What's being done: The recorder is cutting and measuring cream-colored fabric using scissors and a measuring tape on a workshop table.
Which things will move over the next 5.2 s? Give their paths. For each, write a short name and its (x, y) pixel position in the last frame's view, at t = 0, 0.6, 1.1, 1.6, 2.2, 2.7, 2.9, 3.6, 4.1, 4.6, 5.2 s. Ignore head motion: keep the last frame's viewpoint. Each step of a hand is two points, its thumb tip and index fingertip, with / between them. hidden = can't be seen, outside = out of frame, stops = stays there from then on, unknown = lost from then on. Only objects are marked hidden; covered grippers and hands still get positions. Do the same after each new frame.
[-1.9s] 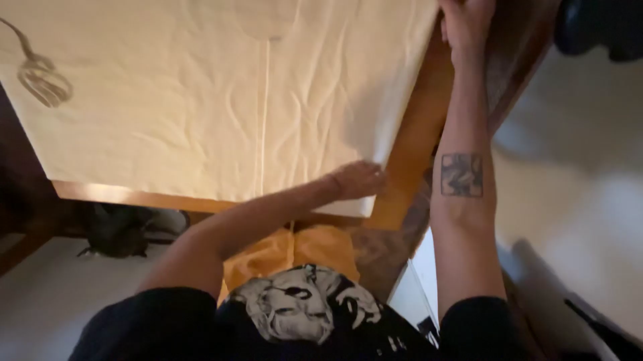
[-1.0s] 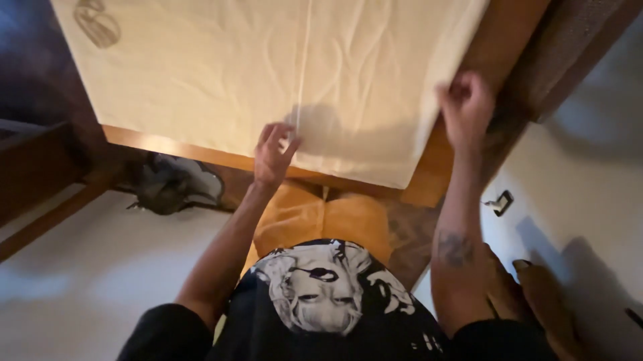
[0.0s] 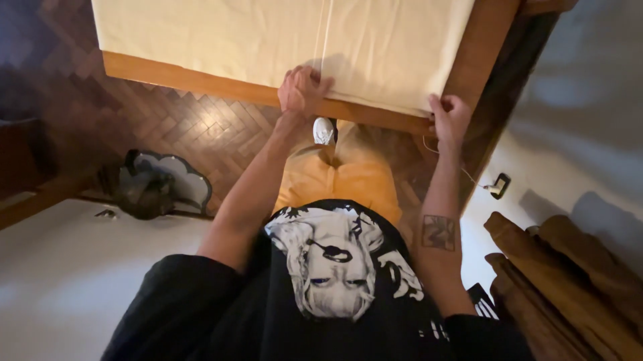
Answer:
folded cream garment panel: (390, 45) (394, 37) (396, 35) (395, 24) outside stops
left hand: (332, 78)/(320, 78) (326, 81)/(314, 85) (325, 87)/(313, 91) (323, 89)/(315, 89) outside outside outside outside outside outside outside
right hand: (434, 95)/(437, 100) (433, 101)/(434, 112) (431, 109)/(433, 118) (426, 111)/(437, 120) outside outside outside outside outside outside outside

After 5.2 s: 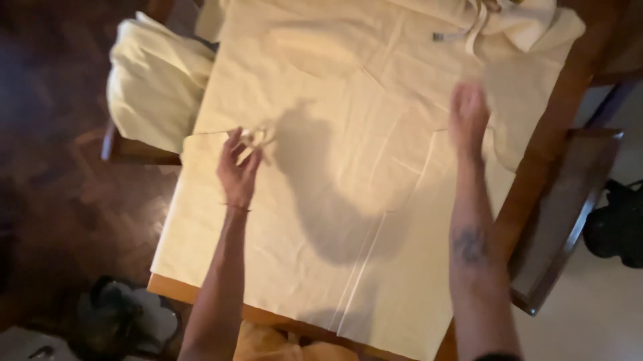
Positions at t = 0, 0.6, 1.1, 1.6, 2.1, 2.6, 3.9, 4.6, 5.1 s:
gold-handled scissors: hidden hidden hidden outside outside (325, 359) (330, 335) (334, 330) (335, 330)
narrow cream fabric strip: (255, 137) (277, 136) stops
left hand: (261, 152)/(248, 132) (333, 263)/(335, 257) (349, 287)/(353, 279) outside outside/(307, 358) (324, 330)/(332, 327) (326, 340)/(332, 337) (323, 343)/(329, 337) (322, 338)/(328, 334)
right hand: (457, 91)/(462, 87) (494, 15)/(505, 1) (561, 177)/(564, 179) outside outside outside (321, 348)/(317, 355) (324, 343)/(319, 350) (325, 341)/(320, 346)

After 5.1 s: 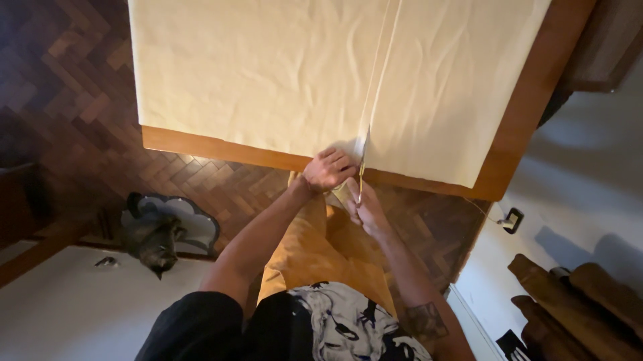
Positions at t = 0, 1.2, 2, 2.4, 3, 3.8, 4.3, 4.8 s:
gold-handled scissors: (362, 168) (364, 143) (371, 122) (374, 112) (375, 103) (382, 83) (386, 66) (391, 53)
right hand: (352, 179)/(347, 189) (358, 157)/(351, 172) (361, 136)/(357, 153) (363, 126)/(361, 147) (364, 113)/(363, 130) (371, 92)/(372, 115) (375, 80)/(374, 104) (382, 65)/(381, 90)

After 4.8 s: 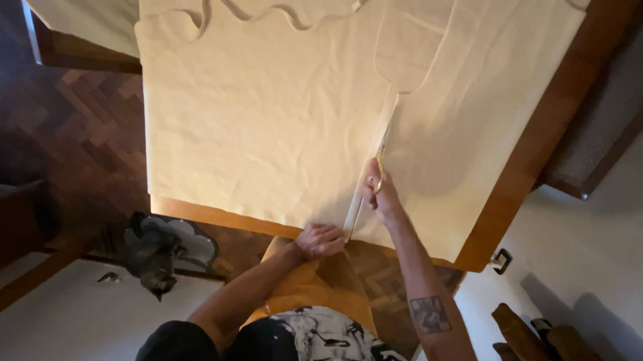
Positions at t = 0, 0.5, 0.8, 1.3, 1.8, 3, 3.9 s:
gold-handled scissors: (383, 148) (385, 136) (386, 133) (388, 126) (385, 133) (359, 112) (358, 100)
large cream fabric sheet: (271, 110) (271, 110) (271, 110) (272, 106) (277, 90) (271, 49) (270, 35)
left hand: (342, 245)/(339, 242) (342, 245)/(339, 242) (341, 244)/(337, 242) (341, 242)/(338, 239) (279, 149)/(275, 149) (316, 87)/(320, 76) (313, 77)/(320, 71)
right hand: (374, 160)/(373, 178) (378, 149)/(379, 171) (375, 144)/(374, 161) (379, 135)/(379, 155) (382, 138)/(370, 155) (351, 119)/(325, 132) (345, 98)/(324, 111)

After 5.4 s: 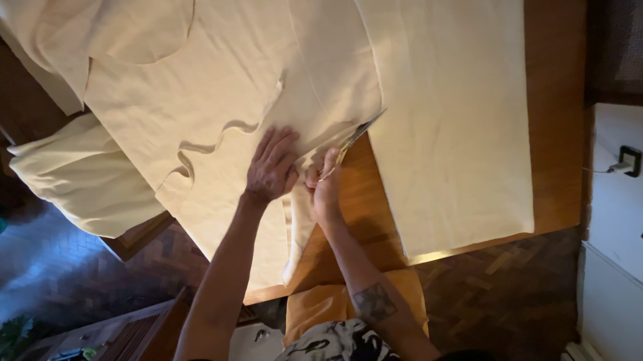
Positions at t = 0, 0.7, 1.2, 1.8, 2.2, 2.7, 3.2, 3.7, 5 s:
gold-handled scissors: (348, 143) (362, 142) (377, 142) (387, 134) (391, 129) (394, 126) (395, 117) (395, 111) (395, 80)
left hand: (292, 164)/(293, 158) (292, 163)/(293, 158) (293, 161)/(294, 157) (293, 162)/(294, 157) (294, 163)/(294, 156) (295, 162)/(294, 158) (344, 142)/(333, 120) (363, 123)/(361, 112) (366, 124)/(360, 119)
right hand: (333, 152)/(323, 167) (350, 153)/(344, 172) (368, 154)/(362, 168) (377, 150)/(383, 167) (382, 147)/(390, 163) (387, 136)/(398, 156) (387, 133)/(398, 152) (391, 125)/(397, 141) (391, 102)/(397, 121)

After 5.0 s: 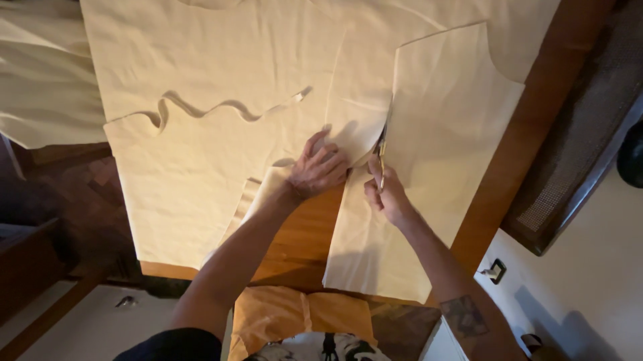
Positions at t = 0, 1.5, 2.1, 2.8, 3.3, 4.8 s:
gold-handled scissors: (383, 146) (391, 121) (395, 108) (396, 93) (398, 88) (367, 146)
left hand: (345, 170)/(343, 164) (344, 172)/(343, 166) (346, 171)/(343, 166) (346, 171)/(342, 168) (346, 171)/(341, 168) (285, 124)/(280, 118)
right hand: (373, 162)/(368, 177) (381, 133)/(383, 151) (383, 123)/(388, 142) (390, 109)/(387, 126) (389, 103)/(397, 123) (369, 145)/(359, 174)

